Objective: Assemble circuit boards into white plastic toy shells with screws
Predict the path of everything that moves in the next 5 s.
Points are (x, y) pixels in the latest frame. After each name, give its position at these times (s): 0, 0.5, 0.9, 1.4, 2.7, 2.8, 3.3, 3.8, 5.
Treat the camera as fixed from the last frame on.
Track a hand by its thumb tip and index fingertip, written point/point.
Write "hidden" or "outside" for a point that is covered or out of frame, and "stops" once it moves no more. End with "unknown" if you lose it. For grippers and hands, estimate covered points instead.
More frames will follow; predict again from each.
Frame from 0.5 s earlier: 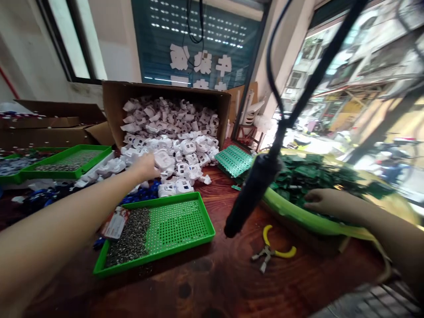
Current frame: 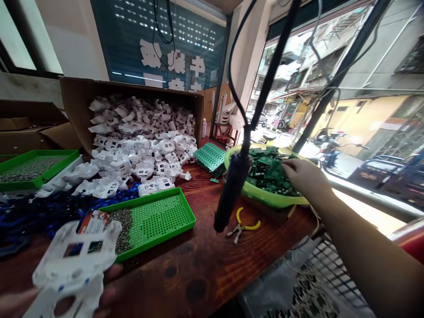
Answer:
white plastic toy shell: (136, 190) (125, 244) outside outside outside outside outside outside outside
green circuit board: (285, 162) (169, 306) (164, 295) (155, 285) (118, 300) (118, 300) (115, 314) outside (116, 299)
right hand: (284, 160)/(284, 164) outside (181, 308)/(175, 301) (172, 298)/(161, 293) (133, 307)/(130, 308) (132, 308)/(129, 309) (144, 301)/(151, 264) (127, 315)/(138, 303) unknown

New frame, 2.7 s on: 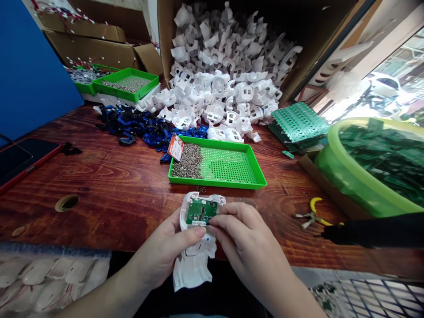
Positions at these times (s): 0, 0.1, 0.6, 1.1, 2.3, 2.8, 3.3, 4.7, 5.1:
white plastic toy shell: (197, 240) (197, 241) (198, 246) (198, 248) (192, 235) (193, 238) (193, 234) (119, 206) (120, 202)
green circuit board: (202, 212) (202, 212) (200, 220) (202, 226) (195, 209) (196, 209) (190, 205) (113, 184) (113, 183)
left hand: (207, 228)/(213, 205) (208, 228)/(212, 205) (206, 227)/(204, 207) (207, 233)/(204, 211) (198, 230)/(199, 219) (198, 224)/(203, 218) (190, 218)/(194, 196) (105, 196)/(121, 182) (108, 195)/(124, 180)
right hand: (216, 225)/(211, 223) (215, 225)/(210, 223) (227, 227)/(232, 202) (211, 227)/(215, 223) unknown

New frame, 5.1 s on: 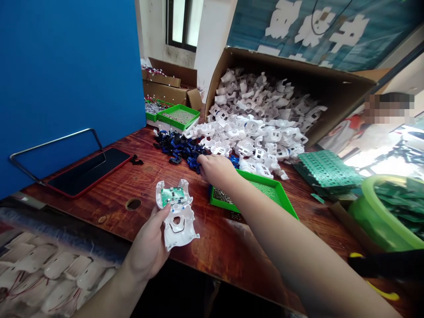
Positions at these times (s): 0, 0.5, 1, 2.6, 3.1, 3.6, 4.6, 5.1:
white plastic toy shell: (176, 213) (181, 216) (231, 270) hidden (261, 255) (254, 254) stops
green circuit board: (173, 195) (176, 198) (214, 235) hidden (252, 231) stops
round blue plastic button: hidden (206, 182) (254, 287) hidden (254, 258) (249, 259) stops
small green circuit board with wires: (317, 198) (317, 198) (317, 198) (317, 198) (317, 198) (327, 201) (358, 211) outside
left hand: (172, 204)/(178, 194) (182, 217)/(179, 193) (241, 293)/(209, 229) unknown
right hand: (200, 167)/(200, 163) (205, 185)/(199, 179) (254, 293)/(254, 281) (316, 198)/(319, 195) unknown

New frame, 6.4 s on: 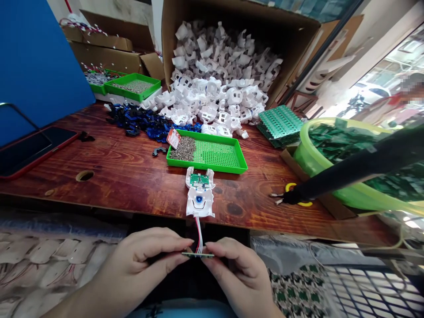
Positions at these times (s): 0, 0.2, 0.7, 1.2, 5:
small green circuit board with wires: (198, 254) (197, 254) (201, 244) (198, 231) (204, 224)
left hand: (183, 253)/(198, 248) (182, 249)/(197, 246) (181, 245)/(198, 239) (190, 229)/(189, 237) (200, 220)/(196, 225)
right hand: (209, 261)/(207, 249) (207, 259)/(203, 255) (212, 252)/(209, 238) (211, 242)/(212, 237) (233, 241)/(230, 224)

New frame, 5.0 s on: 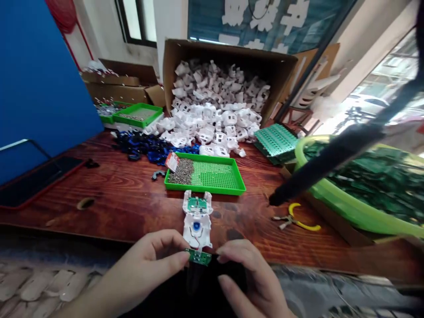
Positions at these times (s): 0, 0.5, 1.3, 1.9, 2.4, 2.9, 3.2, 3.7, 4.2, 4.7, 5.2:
small green circuit board with wires: (199, 257) (193, 227) (225, 212) (178, 244) (188, 253) (184, 253) (181, 250) (178, 255) (177, 252) (174, 251) (176, 255)
dark curved plastic piece: (158, 174) (158, 174) (155, 178) (167, 245) (176, 260) (175, 258) (171, 251) (167, 256) (164, 249) stops
left hand: (193, 254)/(191, 259) (186, 224)/(189, 220) (156, 175)/(154, 176) (180, 251)/(183, 244) (182, 267)/(191, 255) (179, 266)/(188, 250) (177, 256)/(181, 247) (170, 267)/(177, 252) (174, 252)/(177, 245) (173, 252)/(175, 246) (175, 256)/(177, 251)

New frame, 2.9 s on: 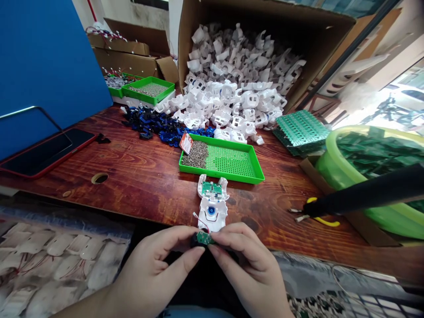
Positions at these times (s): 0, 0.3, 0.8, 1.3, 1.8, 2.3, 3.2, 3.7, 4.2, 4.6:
small green circuit board with wires: (203, 238) (200, 234) (197, 239) (196, 236) (194, 235) (197, 239) (203, 242) (247, 192) (220, 195) (215, 216)
dark curved plastic piece: (197, 242) (191, 235) (189, 239) (186, 232) (185, 230) (186, 232) (194, 240) (243, 198) (225, 213) (211, 224)
left hand: (198, 250)/(207, 235) (196, 240)/(199, 231) (188, 249)/(195, 235) (193, 235)/(195, 229) (192, 235)/(194, 229) (195, 239)/(197, 235) (203, 244)/(205, 245) (195, 223)/(193, 221) (209, 209)/(205, 207) (203, 204)/(204, 210)
right hand: (216, 249)/(211, 237) (212, 247)/(207, 238) (209, 250)/(205, 242) (205, 253)/(200, 236) (200, 261)/(201, 235) (206, 265)/(205, 243) (208, 267)/(211, 240) (244, 212)/(251, 190) (224, 210)/(224, 192) (221, 231)/(216, 211)

